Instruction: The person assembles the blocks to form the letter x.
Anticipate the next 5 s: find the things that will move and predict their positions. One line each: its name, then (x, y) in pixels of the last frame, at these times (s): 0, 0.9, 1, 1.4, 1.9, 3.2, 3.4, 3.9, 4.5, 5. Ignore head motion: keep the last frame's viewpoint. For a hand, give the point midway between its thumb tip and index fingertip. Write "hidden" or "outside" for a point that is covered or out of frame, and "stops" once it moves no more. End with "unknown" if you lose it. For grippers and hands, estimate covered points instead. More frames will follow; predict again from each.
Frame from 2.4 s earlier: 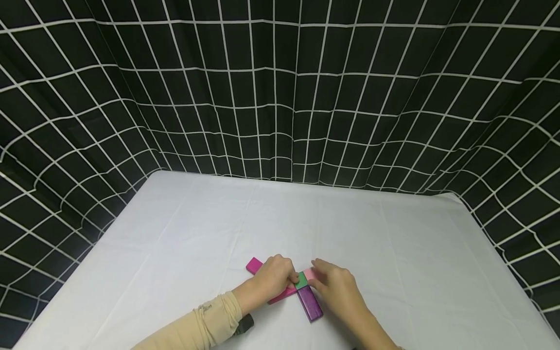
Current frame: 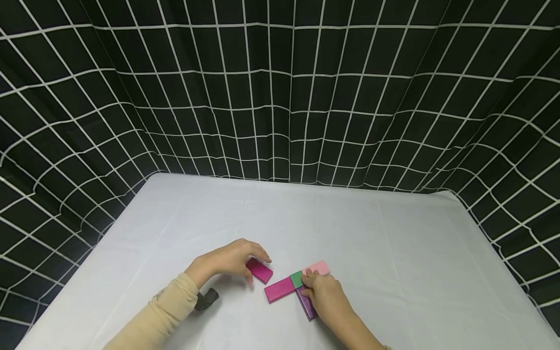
magenta rectangular block: (259, 270) (259, 270) (259, 270) (257, 261) (261, 257) (275, 256) (276, 255) (281, 255) (286, 258) (288, 260)
left hand: (268, 274) (262, 271) (262, 270) (261, 262) (264, 258) (279, 256) (280, 254) (286, 254) (291, 257) (293, 259)

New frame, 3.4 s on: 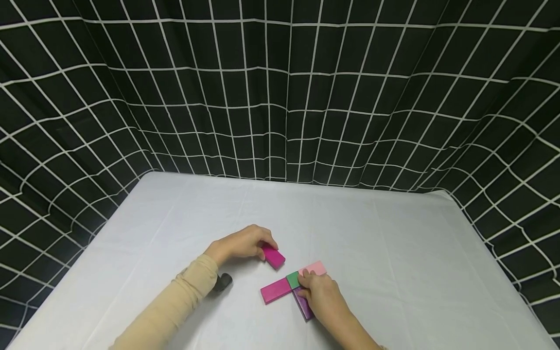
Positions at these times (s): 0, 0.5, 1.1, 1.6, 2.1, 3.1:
magenta rectangular block: (272, 256) (278, 256) (282, 258) (284, 260) (285, 261) hidden
left hand: (276, 255) (283, 254) (287, 257) stops

